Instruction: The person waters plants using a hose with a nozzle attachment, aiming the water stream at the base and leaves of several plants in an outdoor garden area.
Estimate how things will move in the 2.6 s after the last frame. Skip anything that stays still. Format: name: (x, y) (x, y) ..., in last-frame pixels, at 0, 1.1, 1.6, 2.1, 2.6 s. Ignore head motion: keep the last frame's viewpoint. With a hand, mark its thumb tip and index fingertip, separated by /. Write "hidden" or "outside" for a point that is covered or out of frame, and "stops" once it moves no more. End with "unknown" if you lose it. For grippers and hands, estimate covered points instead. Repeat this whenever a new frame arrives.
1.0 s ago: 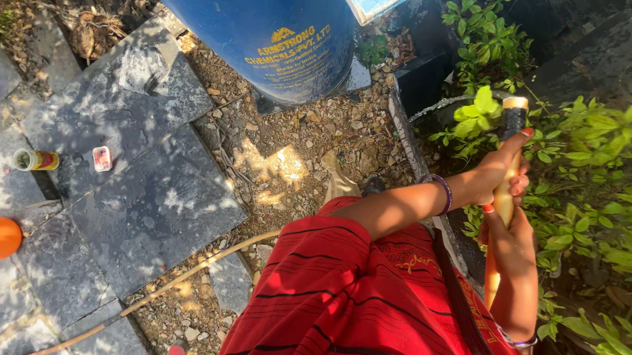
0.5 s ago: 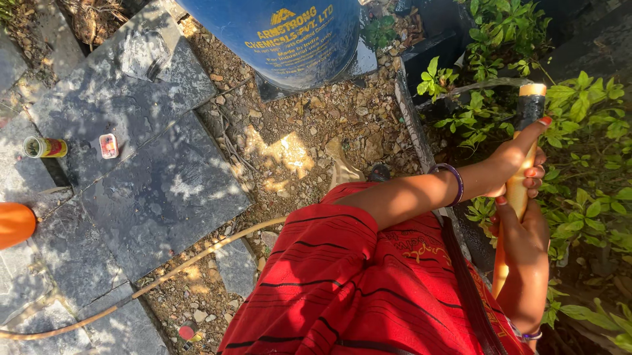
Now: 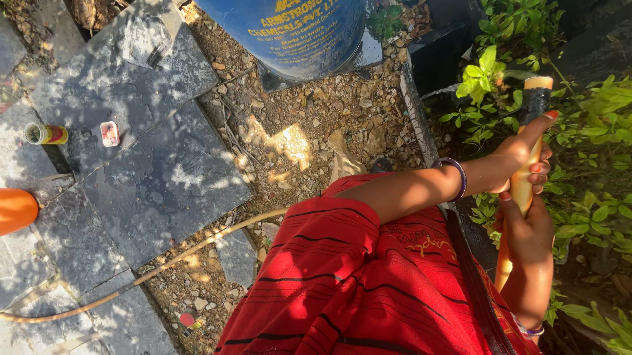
yellow garden hose with black-taped nozzle: (528, 148) (521, 156) (520, 156) (508, 151) (504, 150)
left hand: (555, 115)/(541, 156) (546, 122)/(533, 165) (547, 119)/(530, 161) (530, 116)/(518, 157) (526, 113)/(514, 155)
right hand: (505, 194)/(507, 193) (496, 197)/(500, 203) (496, 195)/(500, 195) (486, 191)/(489, 192) (484, 188)/(489, 189)

